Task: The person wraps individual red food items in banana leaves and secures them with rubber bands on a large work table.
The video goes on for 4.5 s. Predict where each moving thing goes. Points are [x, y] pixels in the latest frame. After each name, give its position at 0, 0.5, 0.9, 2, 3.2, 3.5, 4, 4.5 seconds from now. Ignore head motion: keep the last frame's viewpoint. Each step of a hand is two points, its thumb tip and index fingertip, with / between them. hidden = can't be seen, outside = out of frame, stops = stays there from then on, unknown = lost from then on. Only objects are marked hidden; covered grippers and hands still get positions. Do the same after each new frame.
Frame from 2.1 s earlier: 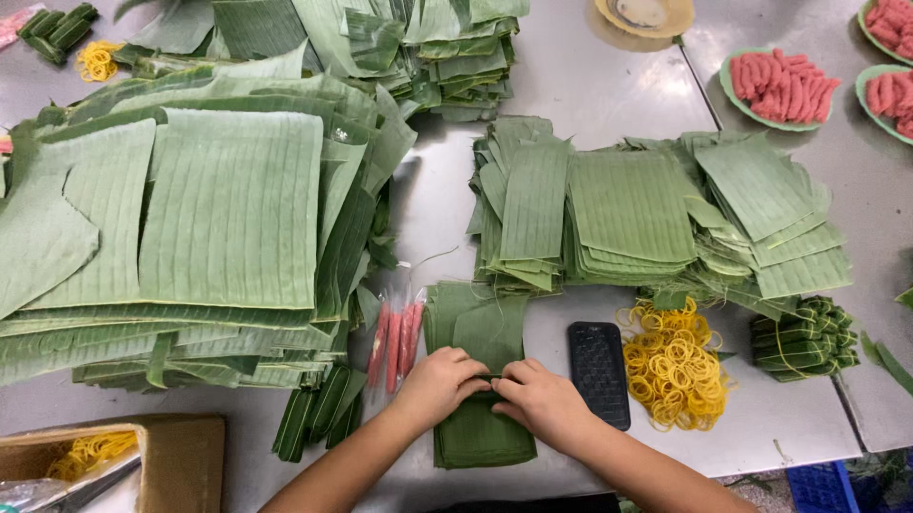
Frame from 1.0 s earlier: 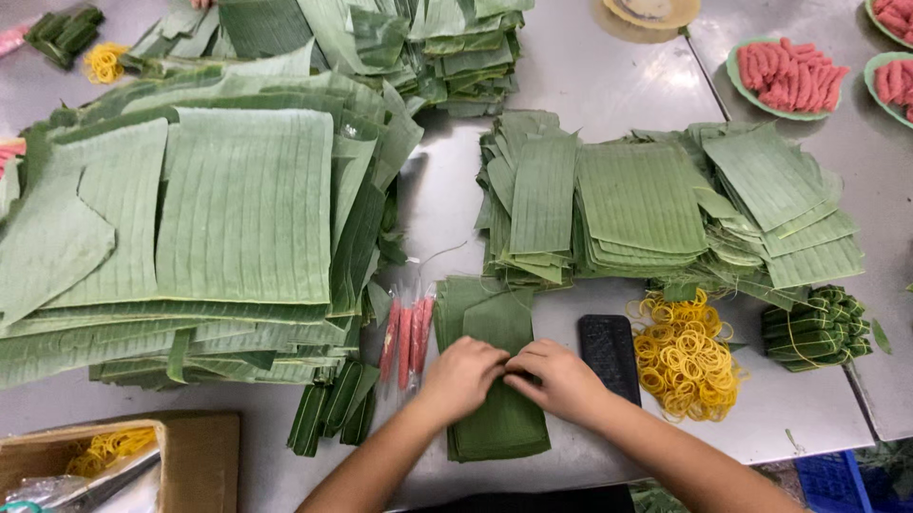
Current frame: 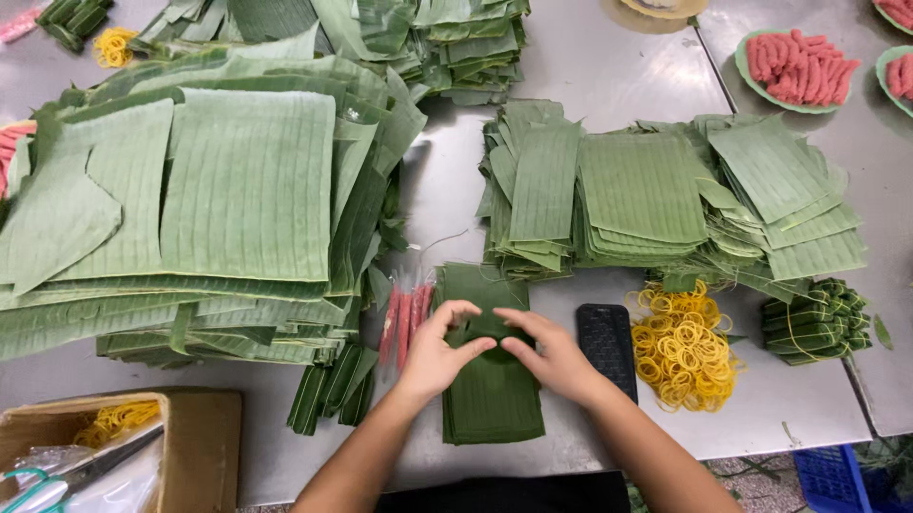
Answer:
banana leaf roll: [489, 331] [478, 336] [482, 336] [509, 377] [535, 394] [542, 387] [542, 397] [536, 389]
left hand: [489, 345]/[476, 315] [493, 340]/[486, 310] [496, 342]/[484, 301] [491, 384]/[519, 338] [526, 444]/[531, 346] [528, 436]/[540, 350] [532, 442]/[540, 368] [532, 439]/[525, 337]
right hand: [505, 343]/[499, 311] [502, 375]/[498, 331] [492, 386]/[474, 334] [494, 387]/[489, 374] [544, 363]/[533, 358] [556, 354]/[539, 353] [556, 354]/[546, 342] [555, 370]/[545, 352]

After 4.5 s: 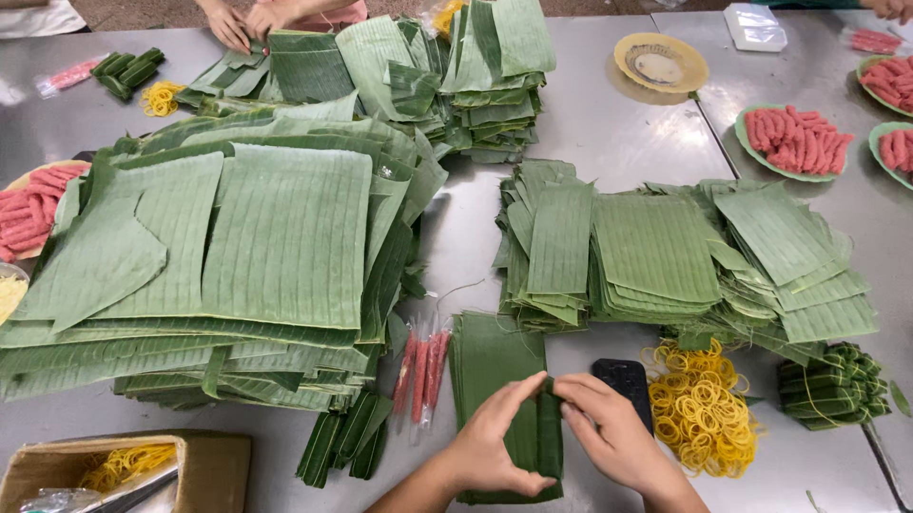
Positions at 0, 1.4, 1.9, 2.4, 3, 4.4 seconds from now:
banana leaf roll: [549, 432] [506, 382] [514, 399] [503, 366] [531, 329] [366, 422]
yellow rubber band: hidden hidden [542, 388] [518, 412] [553, 320] hidden
banana leaf wrapper: [561, 239] [561, 239] [561, 239] [561, 239] [561, 239] [564, 220]
left hand: [547, 484]/[539, 378] [516, 425]/[497, 344] [503, 438]/[524, 365] [511, 407]/[496, 330] [553, 346]/[514, 307] [340, 473]/[349, 407]
right hand: [568, 412]/[557, 394] [700, 374]/[706, 373] [559, 391]/[557, 389] [530, 429]/[538, 430] [565, 322]/[547, 289] [544, 271]/[543, 253]

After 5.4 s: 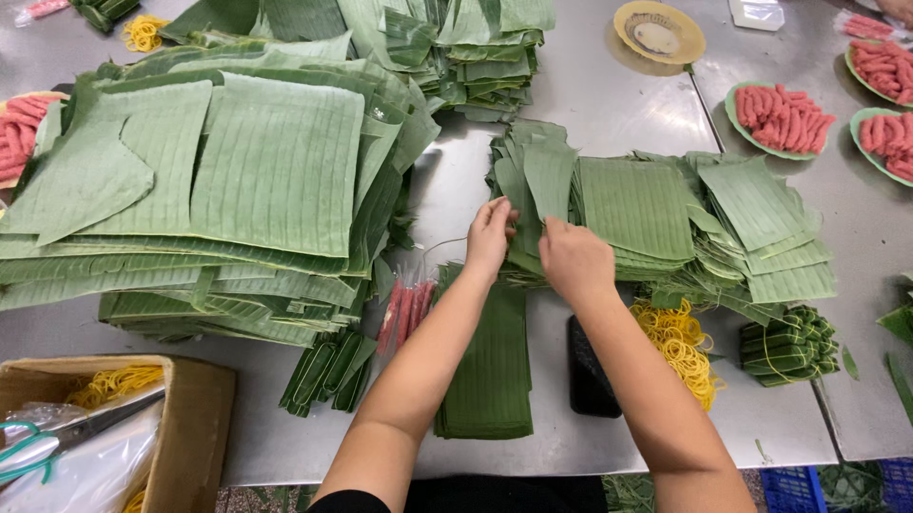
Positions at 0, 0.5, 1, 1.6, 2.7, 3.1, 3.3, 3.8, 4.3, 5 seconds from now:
banana leaf wrapper: [549, 185] [522, 303] [496, 300] [512, 312] [494, 328] [479, 346] [480, 345] [481, 351] [482, 349] [484, 332]
red sausage in plastic: hidden hidden hidden hidden hidden [405, 316] [412, 306] [466, 342] [484, 364] hidden
left hand: [507, 203]/[512, 199] [512, 318]/[545, 310] [479, 306]/[490, 301] [506, 351]/[519, 330] [401, 310]/[405, 295] [389, 305]/[382, 297] [415, 321]/[408, 304] [450, 337]/[454, 337] [463, 365]/[454, 361] [478, 362]/[472, 351]
right hand: [546, 238]/[551, 227] [548, 263]/[538, 259] [518, 323]/[508, 320] [513, 326]/[507, 295] [517, 345]/[505, 323] [478, 386]/[456, 365] [471, 381]/[466, 336] [509, 363]/[492, 363] [505, 364]/[522, 367] [491, 375]/[486, 352]

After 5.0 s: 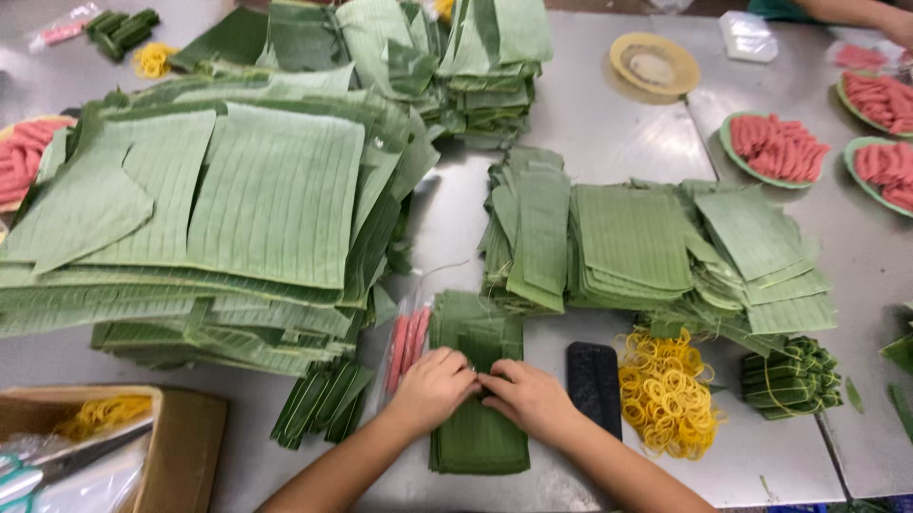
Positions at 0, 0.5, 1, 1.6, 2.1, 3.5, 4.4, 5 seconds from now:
banana leaf wrapper: [481, 359] [478, 361] [479, 401] [487, 426] [484, 387] [479, 341] [475, 339] [488, 383]
left hand: [475, 389]/[469, 378] [468, 394]/[467, 383] [456, 470]/[464, 450] [473, 469]/[468, 447] [480, 394]/[477, 384] [476, 351]/[475, 339] [482, 352]/[467, 317] [485, 382]/[495, 356]
right hand: [489, 403]/[483, 379] [490, 389]/[481, 365] [492, 443]/[486, 404] [496, 454]/[480, 407] [489, 401]/[496, 390] [489, 370]/[485, 343] [496, 357]/[491, 324] [504, 443]/[494, 373]

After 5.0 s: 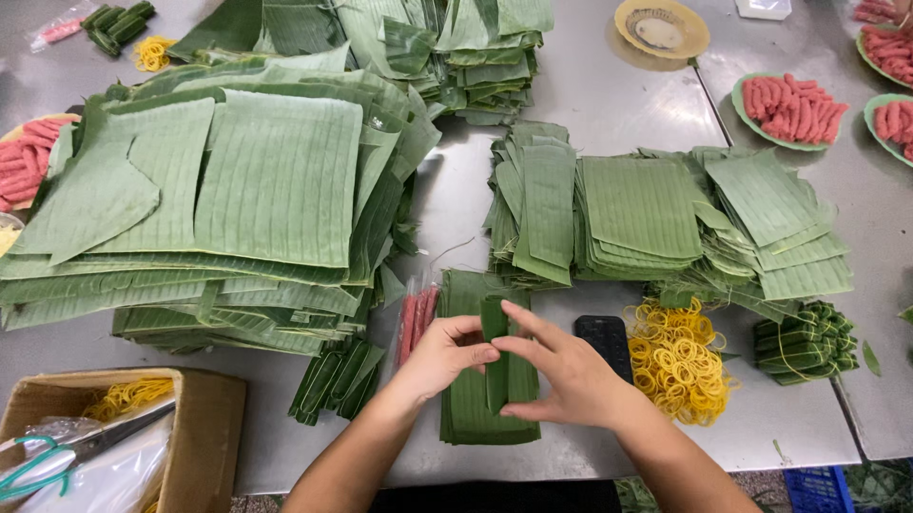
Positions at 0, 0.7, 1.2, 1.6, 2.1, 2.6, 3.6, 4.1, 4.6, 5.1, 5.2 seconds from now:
banana leaf wrapper: [495, 353] [504, 332] [512, 384] [523, 379] [532, 400] [513, 358] [492, 342] [431, 305] [498, 366] [495, 406] [484, 430]
yellow rubber band: hidden hidden hidden hidden hidden hidden [505, 386] [476, 349] [508, 387] [503, 418] [484, 434]
left hand: [493, 353]/[502, 328] [508, 354]/[507, 313] [497, 359]/[528, 390] [520, 420]/[516, 334] [522, 445]/[530, 353] [520, 401]/[498, 314] [499, 386]/[478, 302] [440, 329]/[434, 281] [509, 411]/[485, 323] [481, 458]/[516, 358] [463, 479]/[509, 375]
right hand: [512, 411]/[501, 342] [509, 369]/[508, 324] [506, 375]/[504, 361] [532, 344]/[515, 336] [543, 362]/[539, 352] [591, 314]/[591, 309] [523, 390]/[519, 389] [514, 415]/[513, 415] [523, 395]/[482, 362] [525, 379]/[504, 384] [517, 387]/[506, 404]

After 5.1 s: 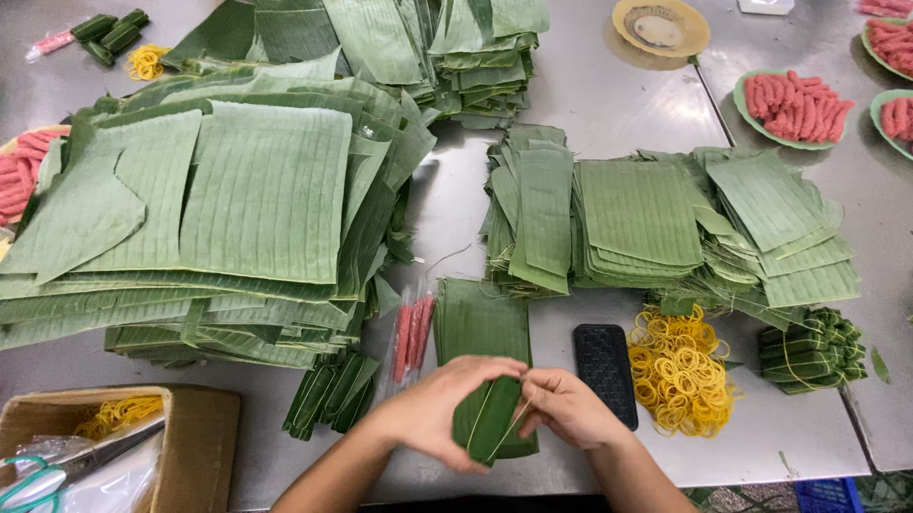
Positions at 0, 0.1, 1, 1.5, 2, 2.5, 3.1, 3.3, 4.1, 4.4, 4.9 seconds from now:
banana leaf wrapper: [494, 419] [482, 444] [335, 386] stops
yellow rubber band: [502, 430] [483, 447] hidden hidden hidden hidden hidden hidden hidden hidden hidden
banana leaf strip: [546, 212] [546, 212] [443, 355] [507, 402] [482, 450] [498, 335] [492, 361] [492, 368] [494, 361] stops
red sausage in plastic: hidden hidden hidden hidden hidden hidden [424, 323] [456, 347] [492, 395] hidden hidden
left hand: [479, 473]/[515, 370] [461, 494]/[507, 388] [439, 332]/[465, 317] [498, 363]/[516, 365] [511, 428]/[513, 413] [411, 330]/[402, 304] [431, 325]/[416, 320] [460, 360]/[461, 335] [487, 407]/[477, 391] [491, 394]/[484, 381] [489, 378]/[484, 363]
right hand: [525, 389]/[505, 394] [517, 397]/[507, 415] [487, 439]/[468, 409] [524, 384]/[510, 359] [499, 387]/[516, 382] [508, 383]/[490, 362] [475, 405]/[470, 375] [494, 382]/[482, 358] [505, 411]/[510, 390] [503, 395]/[501, 379] [502, 378]/[503, 359]

